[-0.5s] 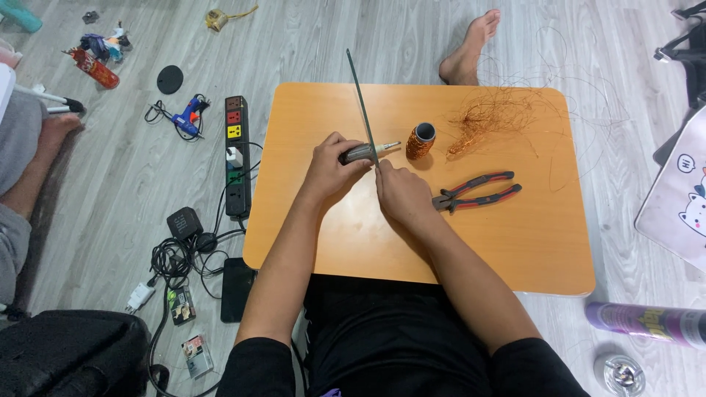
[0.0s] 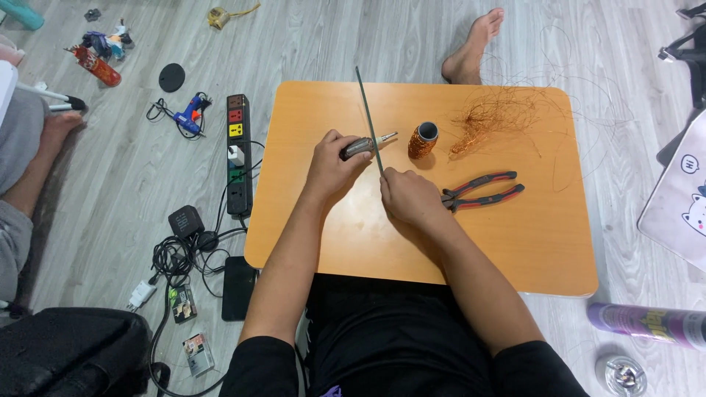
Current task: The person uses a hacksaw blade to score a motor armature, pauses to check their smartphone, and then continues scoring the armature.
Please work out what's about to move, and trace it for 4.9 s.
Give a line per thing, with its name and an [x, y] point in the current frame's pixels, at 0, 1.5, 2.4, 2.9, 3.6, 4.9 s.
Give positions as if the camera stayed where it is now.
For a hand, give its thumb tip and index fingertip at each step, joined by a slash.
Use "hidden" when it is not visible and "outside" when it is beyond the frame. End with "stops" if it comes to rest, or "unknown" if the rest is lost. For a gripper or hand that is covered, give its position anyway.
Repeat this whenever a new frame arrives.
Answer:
hacksaw blade: [370, 121] [366, 98] [369, 102] [369, 101] [382, 90] [370, 112]
right hand: [382, 177]/[390, 189] [379, 163]/[384, 172] [382, 164]/[387, 173] [383, 163]/[388, 172] [391, 159]/[394, 167] [380, 176]/[388, 182]

